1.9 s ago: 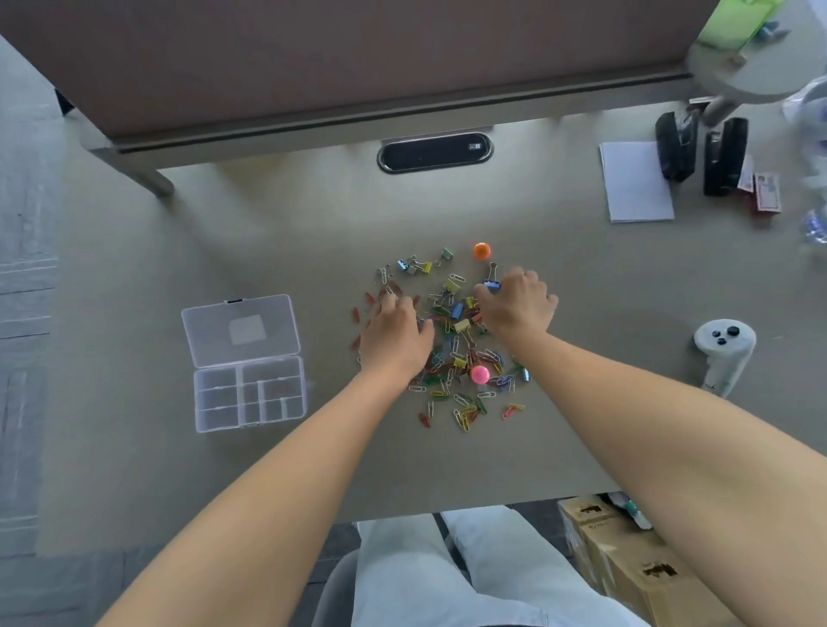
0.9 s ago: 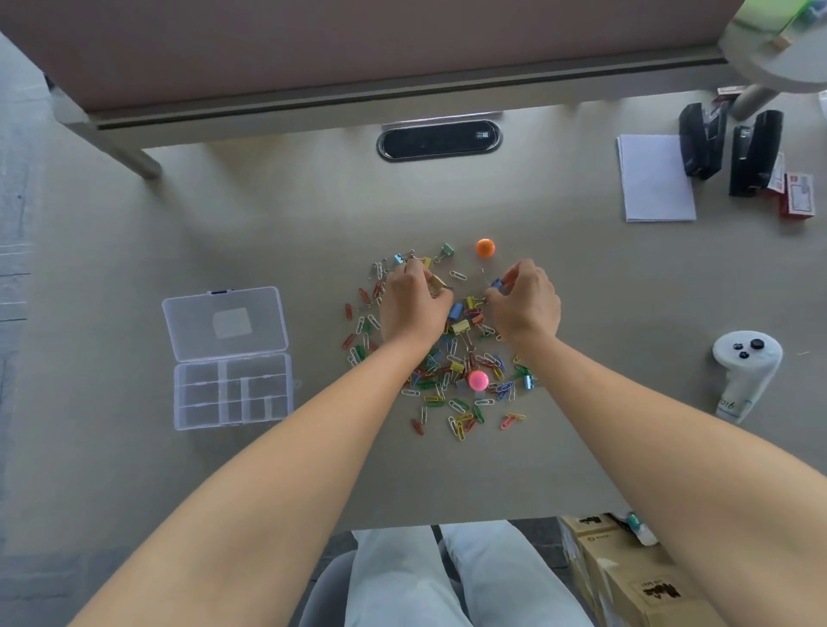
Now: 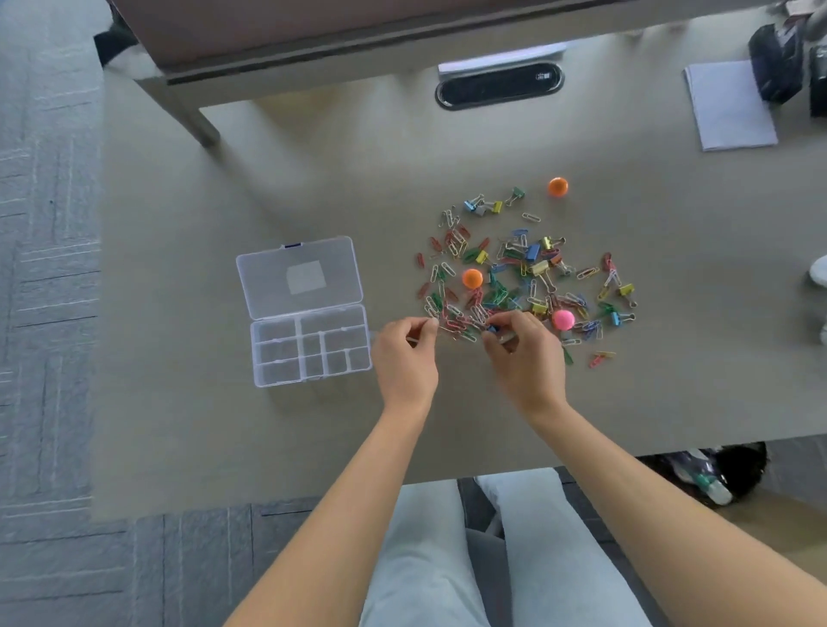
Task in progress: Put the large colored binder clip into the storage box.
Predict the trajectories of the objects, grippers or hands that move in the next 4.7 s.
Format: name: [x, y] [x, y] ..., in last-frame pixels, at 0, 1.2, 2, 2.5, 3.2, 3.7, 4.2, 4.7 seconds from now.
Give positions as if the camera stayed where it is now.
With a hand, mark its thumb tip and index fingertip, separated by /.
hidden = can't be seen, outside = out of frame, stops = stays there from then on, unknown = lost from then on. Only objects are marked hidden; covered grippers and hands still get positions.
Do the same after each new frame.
large blue binder clip: [492, 330] hidden [362, 354] [363, 362] stops
large yellow binder clip: [413, 340] [397, 391] [365, 396] [366, 404] [346, 350] [344, 354] [342, 358] [340, 361]
left hand: [431, 317]/[433, 326] [395, 408]/[392, 387] [363, 409]/[359, 398] [359, 417]/[362, 405] [341, 366]/[336, 347] [344, 384]/[348, 369] [377, 378]/[380, 365] [495, 336]/[491, 320]
right hand: [487, 333]/[490, 325] [459, 359]/[463, 350] [360, 350]/[360, 349] [366, 358]/[372, 356] [390, 348]/[397, 355] [390, 355]/[397, 360] [435, 364]/[437, 371] [549, 331]/[551, 331]

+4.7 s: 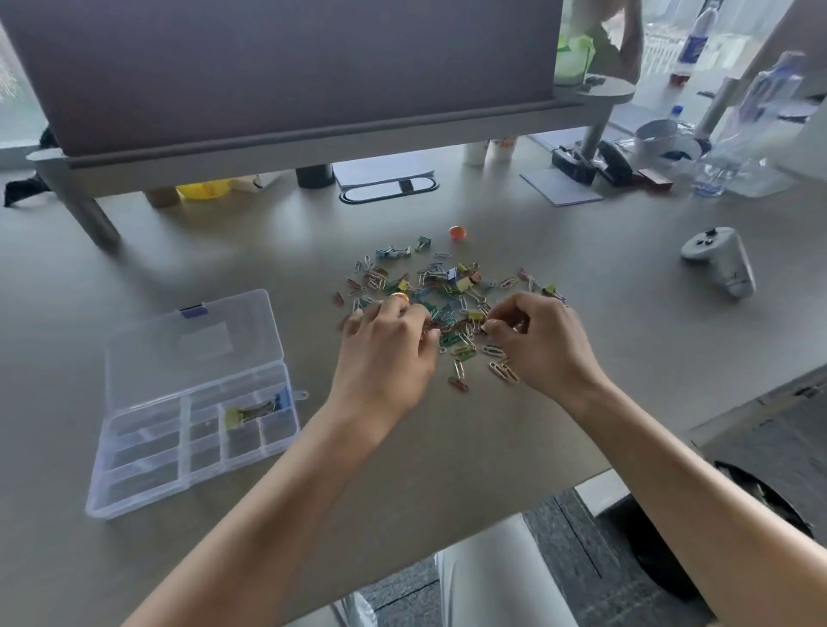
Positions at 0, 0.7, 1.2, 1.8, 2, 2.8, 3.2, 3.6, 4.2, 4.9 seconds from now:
large blue binder clip: [451, 275] [451, 275] [443, 249] [337, 317] [276, 386] [242, 496] [240, 482] [204, 432] [215, 431] [226, 430]
large yellow binder clip: [464, 284] [486, 268] [504, 255] [437, 316] [378, 360] [259, 417] [259, 420] [270, 416] [270, 416] [266, 422]
left hand: [431, 325]/[424, 320] [446, 275]/[450, 253] [448, 254]/[445, 243] [338, 316]/[344, 315] [270, 386]/[275, 384] [235, 498]/[236, 491] [231, 485]/[230, 481] [205, 425]/[208, 421] [228, 454]/[239, 422] [224, 461]/[235, 436]
right hand: [489, 322]/[491, 322] [458, 285]/[472, 276] [500, 261]/[487, 252] [435, 319]/[433, 314] [388, 349]/[385, 343] [254, 390]/[272, 395] [259, 400]/[279, 401] [284, 376]/[298, 404] [296, 393]/[275, 394] [272, 415]/[273, 414]

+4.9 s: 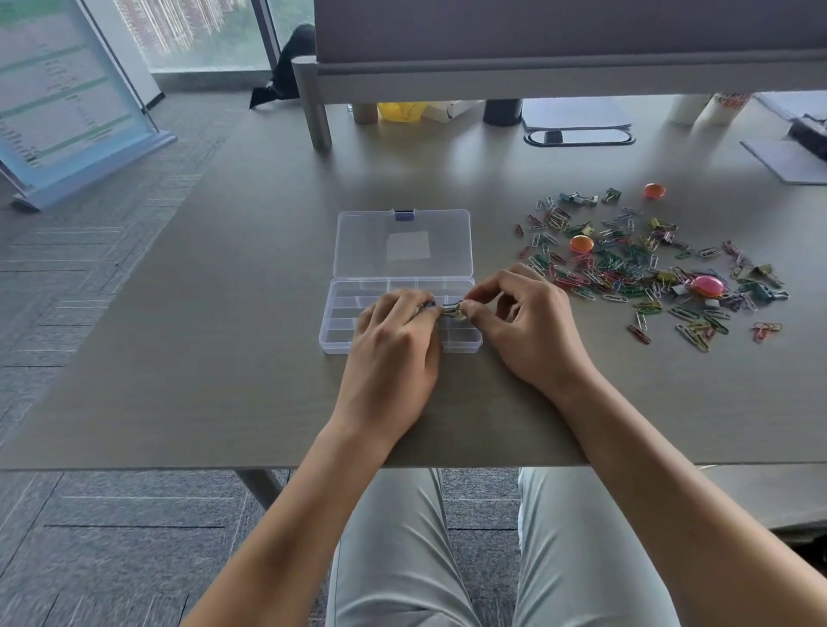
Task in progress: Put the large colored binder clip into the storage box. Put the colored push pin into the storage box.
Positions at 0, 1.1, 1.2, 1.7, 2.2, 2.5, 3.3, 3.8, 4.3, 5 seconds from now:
orange round push pin: [581, 243] [581, 243] [581, 243] [581, 243] [581, 243] [581, 243] [586, 243] [584, 245] [569, 260] [595, 248]
pink round push pin: [707, 286] [707, 286] [707, 286] [707, 286] [707, 286] [707, 286] [711, 281] [684, 268] [653, 213] [580, 237]
left hand: [425, 329]/[432, 314] [424, 329]/[429, 315] [424, 329]/[429, 315] [435, 327]/[434, 312] [485, 306]/[478, 290] [572, 285]/[560, 274] [597, 244]/[571, 242] [592, 243]/[571, 241] [580, 261]/[558, 257] [608, 247]/[588, 243]
right hand: [468, 304]/[469, 304] [456, 303]/[469, 288] [461, 299]/[469, 288] [471, 294]/[473, 297] [552, 286]/[550, 298] [653, 286]/[652, 298] [699, 275]/[718, 279] [676, 270]/[683, 271] [655, 211]/[655, 216] [629, 191]/[638, 199]

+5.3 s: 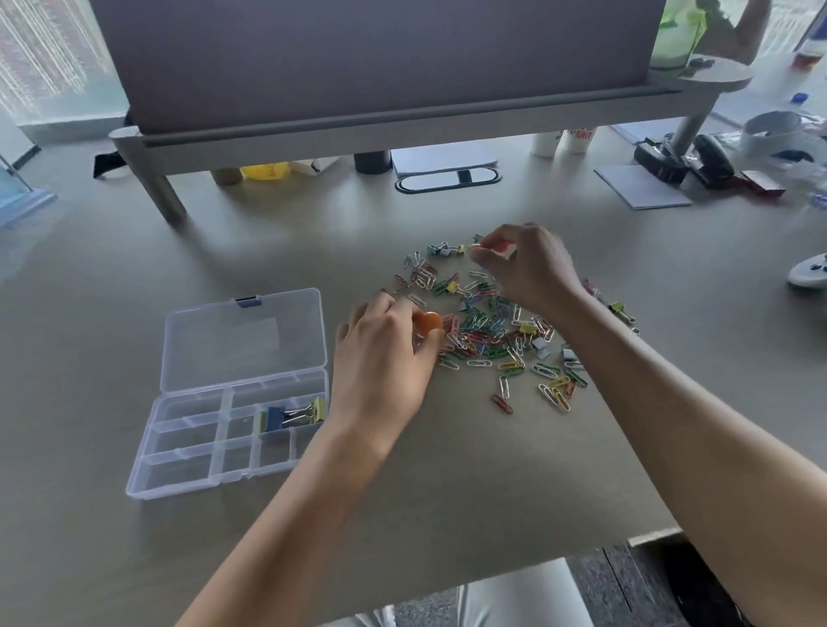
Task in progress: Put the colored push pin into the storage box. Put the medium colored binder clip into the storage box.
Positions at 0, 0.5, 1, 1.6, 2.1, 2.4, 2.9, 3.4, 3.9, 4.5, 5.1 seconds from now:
orange round push pin: [429, 322] [236, 412] [220, 422] [226, 409] [203, 413] [206, 412] [216, 403] [246, 396] [251, 395] stops
pink round push pin: [392, 330] [322, 367] [304, 383] [292, 391] [255, 371] [260, 382] [314, 383] [308, 384] [315, 385] stops
orange round push pin: [498, 246] hidden hidden hidden [263, 361] [267, 372] [283, 389] stops
left hand: [434, 325]/[419, 320] [238, 421]/[227, 418] [218, 434]/[212, 428] [223, 418]/[220, 415] [201, 425]/[199, 416] [203, 426]/[201, 416] [212, 417]/[210, 408] [237, 409]/[232, 381] [261, 420]/[259, 378] [459, 400]/[444, 367] [503, 340]/[487, 317]
right hand: [474, 248]/[481, 248] [314, 376]/[324, 365] [297, 390]/[304, 374] [315, 360]/[297, 362] [245, 377]/[241, 363] [252, 386]/[246, 379] [286, 385]/[270, 392] [311, 383]/[301, 376] [343, 394]/[343, 376] [538, 400]/[544, 378] [545, 333]/[552, 316]

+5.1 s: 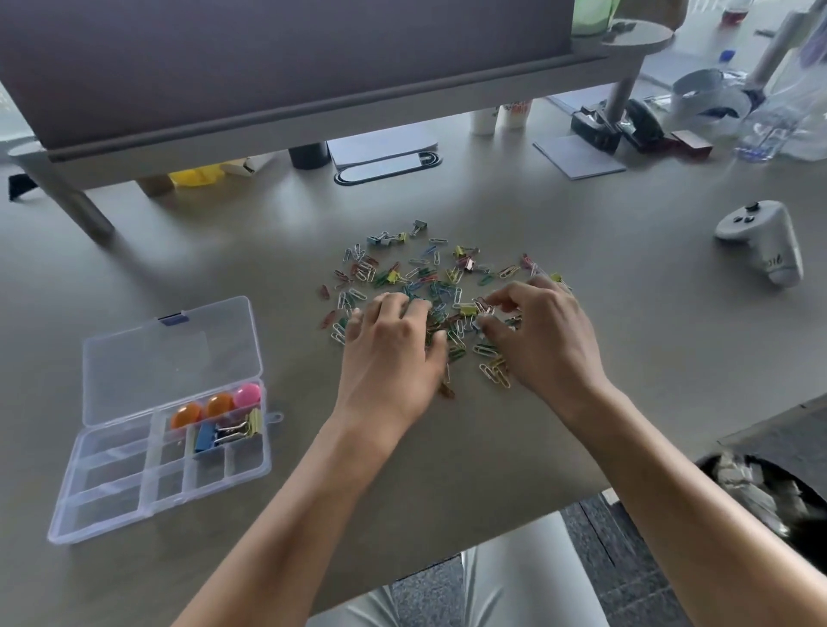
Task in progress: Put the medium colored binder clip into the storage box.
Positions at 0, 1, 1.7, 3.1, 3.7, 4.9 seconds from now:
bunch of medium colored binder clips: hidden [383, 268] [368, 256] [373, 238] [396, 232] [385, 298]
bunch of medium colored binder clips: hidden [489, 271] hidden hidden hidden [502, 237]
left hand: [438, 327]/[423, 306] [391, 257]/[388, 259] [351, 253]/[374, 242] [370, 221]/[386, 218] [402, 227]/[396, 224] [397, 275]/[410, 273]
right hand: [481, 315]/[488, 297] [489, 253]/[473, 256] [463, 264]/[467, 258] [457, 230]/[467, 245] [451, 205]/[433, 211] [498, 228]/[482, 238]

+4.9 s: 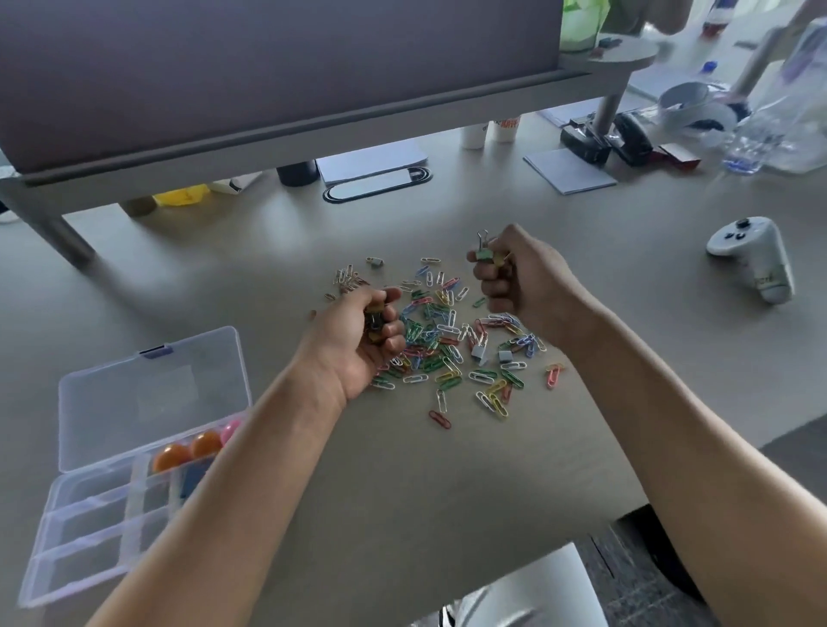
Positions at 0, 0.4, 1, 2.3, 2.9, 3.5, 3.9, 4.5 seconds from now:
bunch of medium colored binder clips: [375, 322] [442, 357] [488, 318] [388, 425] [369, 461] [356, 468] [356, 468] hidden
bunch of medium colored binder clips: [492, 259] [613, 319] [581, 292] [545, 379] [402, 464] [402, 463] [402, 463] hidden
medium yellow binder clip: hidden hidden hidden hidden hidden [337, 529] [335, 540] [219, 576]
medium yellow binder clip: hidden hidden hidden hidden hidden [419, 532] [416, 529] [250, 488]
left hand: [386, 299]/[400, 298] [457, 344]/[474, 333] [521, 310]/[523, 317] [391, 416]/[409, 407] [324, 459]/[348, 421] [329, 548]/[328, 486] [337, 552]/[332, 528] [215, 592]/[212, 587]
right hand: [488, 250]/[472, 260] [616, 276]/[591, 301] [543, 295]/[558, 297] [536, 335]/[525, 369] [413, 416]/[390, 421] [431, 525]/[415, 486] [417, 535]/[417, 514] [263, 478]/[258, 472]

